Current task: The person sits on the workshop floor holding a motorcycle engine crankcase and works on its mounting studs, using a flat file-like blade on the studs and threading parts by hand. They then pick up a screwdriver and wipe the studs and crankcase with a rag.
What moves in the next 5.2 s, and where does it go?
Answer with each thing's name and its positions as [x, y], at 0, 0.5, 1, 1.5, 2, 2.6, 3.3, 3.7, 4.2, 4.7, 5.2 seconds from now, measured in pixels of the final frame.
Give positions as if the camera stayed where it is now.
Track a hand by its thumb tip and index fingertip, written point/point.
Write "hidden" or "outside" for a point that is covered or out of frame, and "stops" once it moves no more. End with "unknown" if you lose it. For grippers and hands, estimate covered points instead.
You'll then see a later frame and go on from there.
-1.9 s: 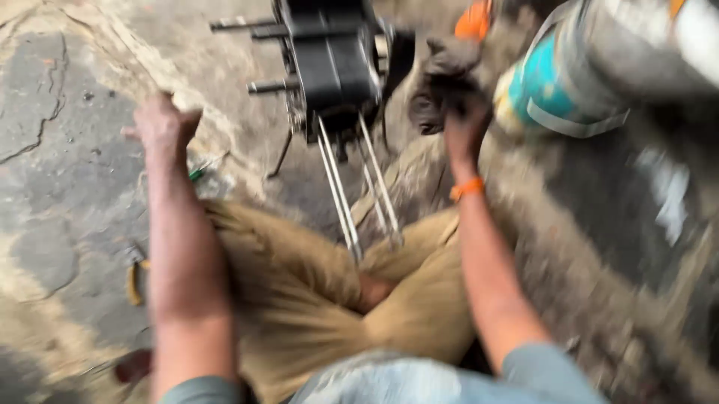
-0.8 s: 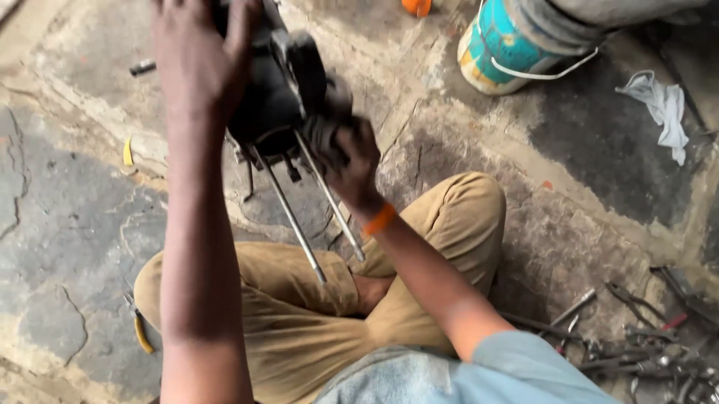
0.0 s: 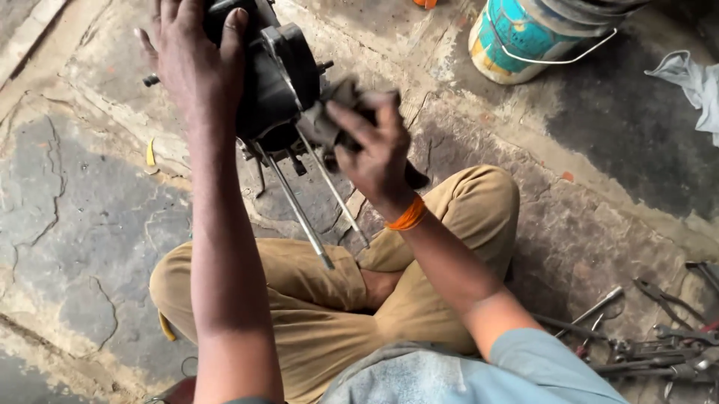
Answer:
black engine crankcase with long studs: [265, 81] [256, 64] [258, 69] [263, 63] [265, 61] [268, 68] [274, 62] [260, 67] [260, 67] [267, 56] [274, 61]
dark grey-brown rag: [343, 118] [345, 101] [279, 191] [289, 185] [285, 184] [285, 173] [282, 161] [290, 177] [202, 71] [286, 49] [297, 67]
left hand: [241, 15]/outside [214, 6]/outside [216, 27]/outside [217, 6]/outside [214, 5]/outside [217, 24]/outside [219, 24]/outside [252, 149]/[221, 130] [246, 120]/[235, 103] [324, 111]/[280, 23] [319, 126]/[283, 52]
right hand: [320, 130]/[319, 108] [345, 115]/[345, 94] [300, 163]/[308, 143] [305, 164]/[298, 158] [293, 166]/[290, 161] [288, 179]/[301, 145] [242, 177]/[246, 153] [276, 222]/[269, 178] [377, 164]/[394, 128] [390, 160]/[395, 155] [394, 161]/[399, 156]

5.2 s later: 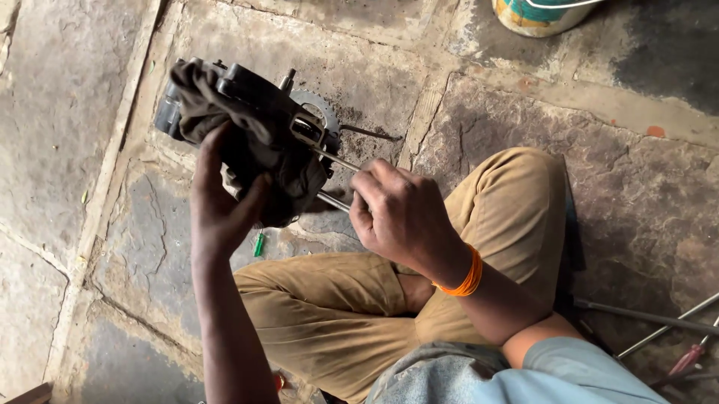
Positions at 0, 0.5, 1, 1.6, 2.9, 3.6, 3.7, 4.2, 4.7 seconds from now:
black engine crankcase with long studs: [247, 118] [245, 114] [248, 115] [248, 119] [249, 123] [230, 118] [233, 131] [230, 136] [231, 139]
dark grey-brown rag: [247, 129] [241, 125] [245, 122] [246, 127] [248, 144] [293, 159] [299, 174] [315, 218] [366, 213]
left hand: [283, 175]/[233, 119] [288, 129]/[241, 131] [282, 146]/[240, 123] [283, 139]/[238, 123] [267, 175]/[241, 153] [293, 204]/[304, 190] [296, 204]/[308, 184] [301, 193]/[303, 165] [359, 199]/[371, 176]
right hand: [357, 195]/[359, 190] [357, 195]/[356, 189] [364, 196]/[363, 191] [358, 209]/[356, 197] [359, 208]/[358, 196] [359, 196]/[358, 176] [353, 197]/[356, 175] [393, 176]/[374, 161] [386, 200]/[399, 191]

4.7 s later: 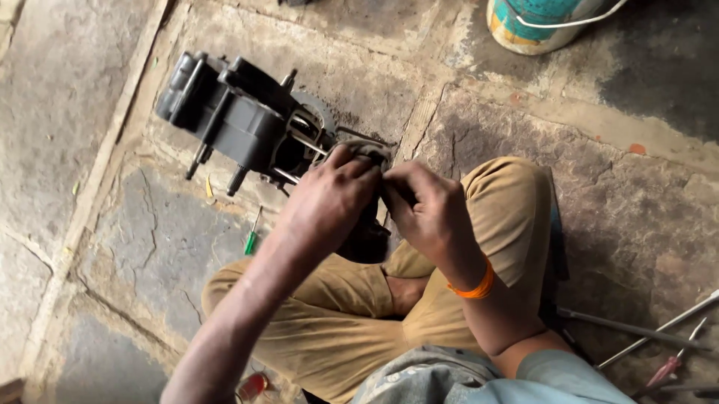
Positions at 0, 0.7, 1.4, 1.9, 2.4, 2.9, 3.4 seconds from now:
black engine crankcase with long studs: [239, 118] [252, 127] [221, 146] [213, 155] [202, 152] stops
dark grey-brown rag: [362, 202] [366, 223] [352, 212] [338, 219] [385, 241] [355, 223] [346, 198]
left hand: [356, 188]/[369, 168] [343, 222]/[344, 195] [307, 200]/[326, 204] [315, 222]/[341, 222] [377, 249]/[393, 243] [308, 198]/[331, 200] [312, 190]/[336, 208]
right hand: [382, 187]/[395, 180] [392, 196]/[410, 188] [359, 199]/[359, 193] [361, 207]/[367, 208] [383, 249]/[371, 219] [351, 213]/[348, 195] [319, 183]/[347, 191]

